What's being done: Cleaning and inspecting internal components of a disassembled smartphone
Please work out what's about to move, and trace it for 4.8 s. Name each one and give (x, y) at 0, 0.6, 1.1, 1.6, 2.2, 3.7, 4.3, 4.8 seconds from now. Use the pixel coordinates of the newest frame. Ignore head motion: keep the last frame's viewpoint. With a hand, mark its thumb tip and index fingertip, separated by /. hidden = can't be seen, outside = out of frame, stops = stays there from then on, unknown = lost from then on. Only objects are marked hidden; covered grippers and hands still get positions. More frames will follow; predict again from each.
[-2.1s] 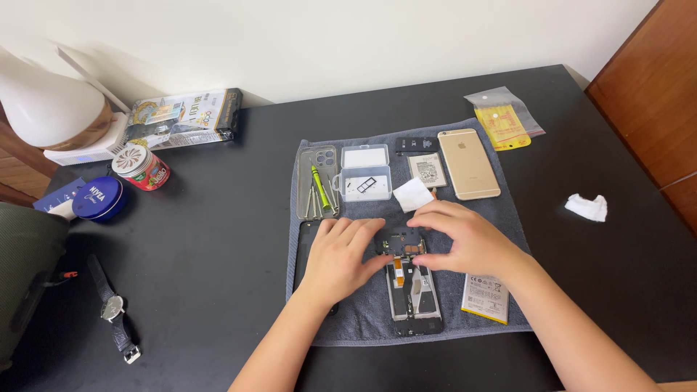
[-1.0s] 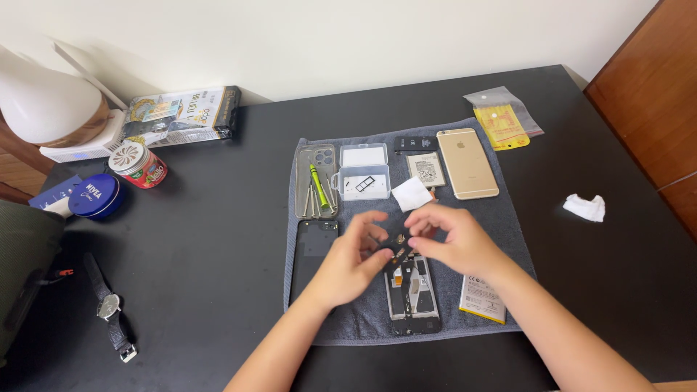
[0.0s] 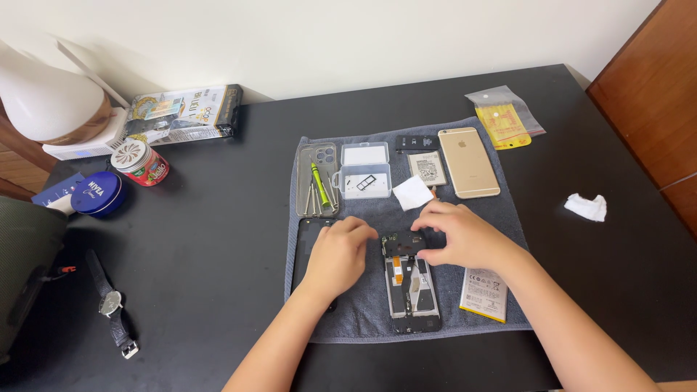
left hand: (360, 240)/(375, 241) (368, 250)/(384, 255) (370, 253)/(385, 259) (373, 254)/(389, 257) (379, 255)/(394, 245) (390, 256)/(390, 236) (386, 260)/(381, 239) (386, 260)/(381, 245)
right hand: (423, 258)/(417, 233) (422, 258)/(417, 239) (422, 254)/(418, 244) (420, 255)/(418, 249) (421, 246)/(417, 238) (416, 250)/(411, 234) (418, 249)/(411, 232) (419, 249)/(414, 238)

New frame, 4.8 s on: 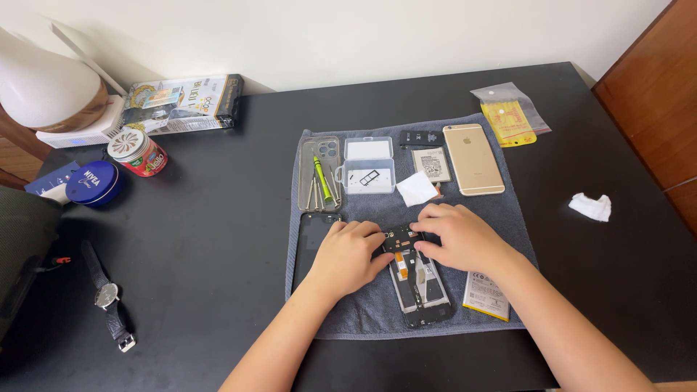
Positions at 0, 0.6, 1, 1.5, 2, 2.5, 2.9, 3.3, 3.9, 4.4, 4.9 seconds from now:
left hand: (388, 257)/(383, 241) (392, 250)/(382, 245) (390, 250)/(382, 241) (391, 250)/(386, 234) (391, 251)/(389, 237) (391, 253)/(391, 238) (383, 243)/(387, 227) (385, 243)/(388, 225) (348, 220)/(351, 211) (355, 235)/(363, 227) (358, 240)/(362, 226)
right hand: (421, 245)/(417, 235) (419, 240)/(414, 235) (419, 242)/(415, 234) (419, 242)/(416, 233) (420, 249)/(416, 236) (419, 249)/(415, 235) (414, 242)/(409, 224) (415, 244)/(410, 225) (467, 185)/(466, 193) (470, 208)/(473, 217) (466, 210)/(469, 221)

